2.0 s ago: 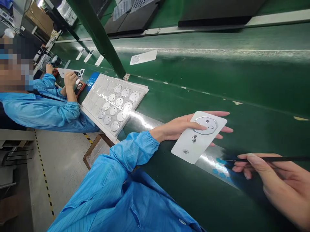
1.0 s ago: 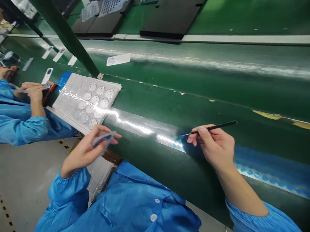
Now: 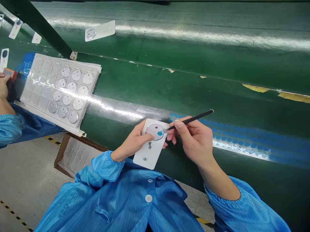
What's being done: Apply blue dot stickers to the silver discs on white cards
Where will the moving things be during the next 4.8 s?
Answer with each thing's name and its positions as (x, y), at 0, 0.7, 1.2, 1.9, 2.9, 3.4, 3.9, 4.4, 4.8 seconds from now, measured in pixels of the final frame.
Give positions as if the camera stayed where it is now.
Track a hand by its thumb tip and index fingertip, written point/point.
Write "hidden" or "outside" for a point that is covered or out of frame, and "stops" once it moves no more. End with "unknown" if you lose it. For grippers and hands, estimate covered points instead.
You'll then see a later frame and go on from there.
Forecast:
white card with silver disc: (151, 144) (151, 142) (152, 142) (153, 142) (152, 141) (154, 137) (194, 97) (261, 32) (261, 32)
black tweezers: (189, 120) (192, 120) (190, 120) (191, 120) (192, 121) (193, 119) (203, 96) (216, 68) (217, 132)
left hand: (159, 137)/(160, 127) (160, 138)/(161, 127) (160, 137)/(160, 127) (159, 136)/(160, 126) (165, 136)/(161, 127) (157, 123)/(151, 119) (133, 123)/(129, 105) (95, 107)/(92, 94) (123, 117)/(117, 109)

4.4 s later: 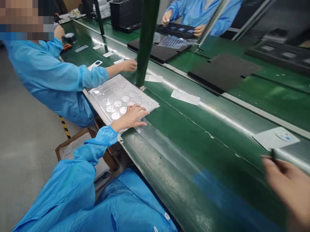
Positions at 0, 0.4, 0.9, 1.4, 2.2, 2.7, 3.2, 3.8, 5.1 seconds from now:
black tweezers: (273, 156) (253, 208) outside stops
clear strip of blue dot stickers: (223, 200) (223, 200) outside (264, 224) outside outside outside outside outside
piece of clear backing film: (165, 148) (165, 148) (151, 153) (151, 149) (155, 157) (157, 163) (151, 170) (148, 171) (156, 176)
left hand: (145, 123)/(148, 113) (160, 143)/(158, 134) (178, 183)/(184, 163) (177, 180)/(186, 160) (166, 166)/(169, 163) (170, 165)/(174, 163) (180, 169)/(177, 169) (186, 171)/(178, 172) (189, 172)/(181, 173)
right hand: (250, 153)/(252, 161) (245, 205)/(238, 197) (273, 169)/(275, 163) (262, 158)/(271, 157) unknown

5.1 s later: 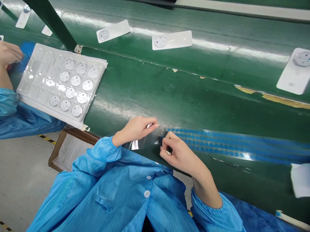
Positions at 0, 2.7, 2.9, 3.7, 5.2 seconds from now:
clear strip of blue dot stickers: (232, 145) (208, 141) stops
piece of clear backing film: (140, 140) (89, 145) (90, 144) outside hidden
left hand: (157, 126)/(153, 131) (85, 149)/(86, 146) (86, 151)/(88, 147) outside unknown

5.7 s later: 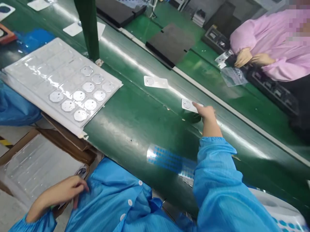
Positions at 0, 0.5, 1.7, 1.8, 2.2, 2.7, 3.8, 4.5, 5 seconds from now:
white card with silver disc: (192, 106) hidden (151, 145) (149, 149) (144, 149) (148, 147) (170, 146) (170, 145) (177, 135)
black tweezers: hidden hidden (189, 153) (185, 145) (166, 149) (172, 149) (197, 144) (196, 146) (204, 144)

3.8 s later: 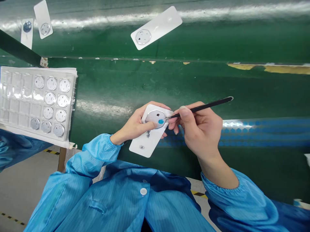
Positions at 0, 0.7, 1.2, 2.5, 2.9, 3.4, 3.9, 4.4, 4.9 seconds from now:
white card with silver disc: (150, 130) (151, 130) (162, 115) outside stops
white card with silver disc: (156, 28) (156, 28) (156, 28) (111, 72) (133, 123) (141, 120) (147, 126) stops
black tweezers: (200, 108) (199, 111) (224, 100) (172, 134) (163, 136) (196, 119) (195, 106) stops
left hand: (167, 125)/(168, 111) (169, 122)/(167, 110) (163, 93)/(154, 88) (105, 32)/(115, 41) (145, 117)/(157, 107) (152, 116)/(159, 99) (162, 122)/(165, 107) stops
right hand: (180, 108)/(176, 115) (183, 110)/(177, 114) (206, 99)/(190, 104) (163, 138)/(160, 138) (156, 139)/(152, 139) (181, 120)/(176, 124) (179, 108)/(175, 110) stops

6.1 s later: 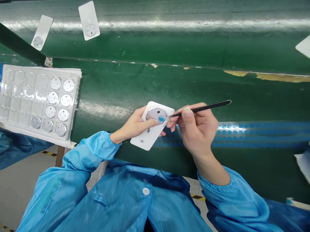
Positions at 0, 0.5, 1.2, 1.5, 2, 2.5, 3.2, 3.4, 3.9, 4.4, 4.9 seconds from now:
black tweezers: (200, 109) (197, 109) (198, 108) (199, 108) (199, 108) (209, 109) (208, 110) (207, 110) (198, 119) (194, 123) (199, 122)
left hand: (165, 123)/(163, 113) (165, 123)/(164, 112) (165, 123)/(164, 113) (164, 123)/(163, 113) (165, 123)/(163, 113) (167, 119)/(162, 113) (163, 115)/(159, 111) (161, 116)/(158, 110) (160, 114)/(156, 111) (158, 117)/(156, 111) (160, 116)/(155, 111)
right hand: (184, 109)/(180, 114) (183, 109)/(180, 112) (184, 109)/(179, 112) (182, 109)/(179, 112) (182, 110)/(179, 112) (193, 108)/(188, 110) (191, 109)/(187, 111) (191, 109)/(187, 112) (181, 116)/(183, 117) (175, 118)/(176, 116) (181, 118)/(181, 117)

